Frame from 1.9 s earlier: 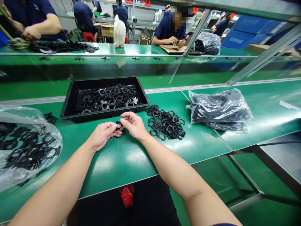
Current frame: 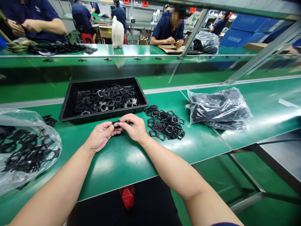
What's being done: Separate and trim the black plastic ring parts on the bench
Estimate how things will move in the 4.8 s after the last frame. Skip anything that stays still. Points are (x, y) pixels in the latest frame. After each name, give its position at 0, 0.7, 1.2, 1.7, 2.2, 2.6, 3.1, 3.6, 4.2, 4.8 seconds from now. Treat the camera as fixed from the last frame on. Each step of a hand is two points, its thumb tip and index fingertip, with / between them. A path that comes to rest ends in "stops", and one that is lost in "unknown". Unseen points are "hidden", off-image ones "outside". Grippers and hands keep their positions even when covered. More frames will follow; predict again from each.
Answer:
left hand: (116, 126)/(118, 126) (117, 127)/(120, 126) (117, 126)/(117, 123) (118, 128)/(119, 124) (116, 125)/(116, 122) (111, 122)/(114, 121) (111, 121)/(113, 120) (116, 126)/(115, 124) (100, 117)/(104, 120) (101, 118)/(105, 123)
right hand: (118, 123)/(120, 124) (120, 121)/(120, 120) (118, 123)/(119, 123) (119, 124)/(120, 126) (119, 123)/(119, 125) (119, 118)/(118, 123) (119, 122)/(120, 119) (119, 125)/(121, 123) (112, 113)/(116, 113) (144, 119)/(145, 118)

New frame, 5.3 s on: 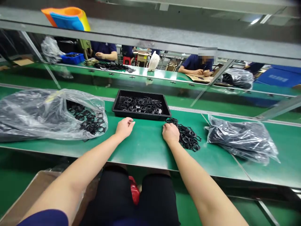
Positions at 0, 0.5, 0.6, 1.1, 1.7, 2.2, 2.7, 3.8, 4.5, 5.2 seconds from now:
black plastic ring frame: hidden hidden hidden (95, 115) (132, 124) (140, 122) (142, 122) stops
black plastic ring frame: hidden hidden hidden hidden (134, 128) (143, 129) stops
thin black ring: hidden hidden hidden hidden (149, 122) (143, 123) (144, 121) stops
left hand: (133, 121)/(132, 121) (103, 124)/(102, 120) (103, 124)/(103, 119) (98, 111)/(93, 109) (135, 119)/(130, 118) (142, 117)/(139, 115) (143, 118)/(141, 116) (147, 123)/(145, 117) stops
right hand: (165, 126)/(165, 126) (166, 128)/(165, 127) (166, 128)/(165, 127) (168, 130)/(170, 129) (151, 121)/(150, 122) (142, 122)/(144, 121) (143, 122)/(145, 120) (148, 119)/(149, 119) stops

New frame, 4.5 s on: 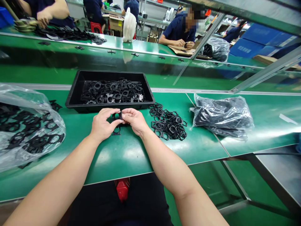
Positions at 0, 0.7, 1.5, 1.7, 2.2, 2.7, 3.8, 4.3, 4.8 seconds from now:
left hand: (122, 120)/(120, 111) (122, 120)/(120, 112) (117, 112)/(116, 114) (117, 112)/(117, 114) (116, 112)/(116, 115) (116, 111)/(115, 111) (117, 112)/(119, 112) (119, 115)/(121, 111) (116, 116)/(118, 110)
right hand: (121, 115)/(123, 112) (121, 117)/(123, 112) (121, 115)/(123, 111) (120, 116)/(122, 112) (119, 116)/(121, 112) (120, 116)/(122, 112) (122, 112)/(124, 111) (122, 115)/(119, 112) (116, 121)/(116, 121)

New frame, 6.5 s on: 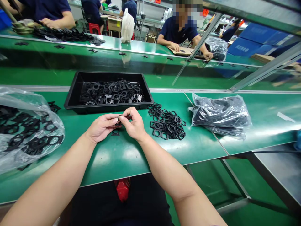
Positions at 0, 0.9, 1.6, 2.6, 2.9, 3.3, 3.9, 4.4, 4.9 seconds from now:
left hand: (118, 119)/(122, 116) (117, 118)/(117, 111) (115, 113)/(121, 115) (120, 118)/(120, 113) (120, 119)/(120, 115) (120, 121)/(122, 117) (117, 115)/(115, 108) (118, 117)/(112, 113) (103, 108)/(103, 107)
right hand: (121, 115)/(123, 117) (121, 115)/(122, 116) (122, 113)/(121, 113) (123, 114)/(122, 112) (123, 115)/(120, 117) (122, 116)/(123, 117) (122, 114)/(123, 112) (122, 117)/(124, 116) (118, 94)/(119, 95)

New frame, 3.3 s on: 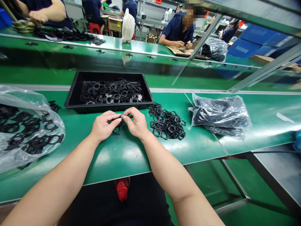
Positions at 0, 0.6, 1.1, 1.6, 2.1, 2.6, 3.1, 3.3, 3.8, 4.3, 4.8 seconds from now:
black plastic ring frame: (116, 131) (116, 131) (116, 131) (116, 131) (116, 131) (116, 131) (123, 124) (117, 135) (117, 138) (114, 119) (111, 116)
thin black ring: hidden (118, 124) (118, 124) (118, 124) (118, 124) (121, 125) (128, 131) stops
left hand: (120, 120)/(122, 116) (117, 115)/(116, 108) (119, 117)/(112, 113) (104, 108)/(103, 107) (116, 117)/(116, 115) (113, 113)/(113, 110) (120, 117)/(117, 111) (118, 115)/(117, 113) (122, 143)/(124, 129) (120, 122)/(119, 115) (112, 110)/(113, 110)
right hand: (123, 116)/(123, 117) (123, 113)/(124, 112) (122, 117)/(125, 116) (119, 93)/(119, 95) (119, 122)/(121, 121) (120, 122)/(121, 122) (121, 117)/(121, 114) (131, 109)/(130, 110) (150, 114)/(147, 110) (125, 112)/(124, 111) (122, 116)/(124, 113)

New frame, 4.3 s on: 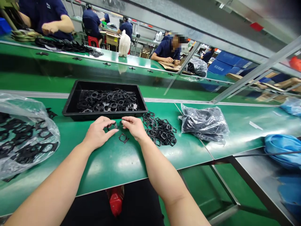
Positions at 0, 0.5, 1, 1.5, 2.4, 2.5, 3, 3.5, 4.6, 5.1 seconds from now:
thin black ring: (123, 124) (121, 127) (117, 124) (117, 124) (116, 124) (116, 124) (115, 125) (115, 125) (117, 124) hidden
left hand: (117, 129)/(116, 123) (110, 118)/(110, 117) (118, 127)/(116, 119) (117, 127)/(115, 119) (118, 128)/(116, 120) (118, 128)/(115, 118) (114, 122)/(112, 122) (113, 122)/(112, 123) (114, 122)/(115, 120) (115, 123)/(115, 125)
right hand: (122, 120)/(121, 119) (119, 123)/(120, 120) (118, 124)/(120, 122) (118, 124)/(119, 121) (118, 125)/(117, 120) (118, 125)/(117, 121) (116, 126)/(117, 121) (116, 127)/(117, 122) (119, 121)/(120, 122) (117, 125)/(116, 124)

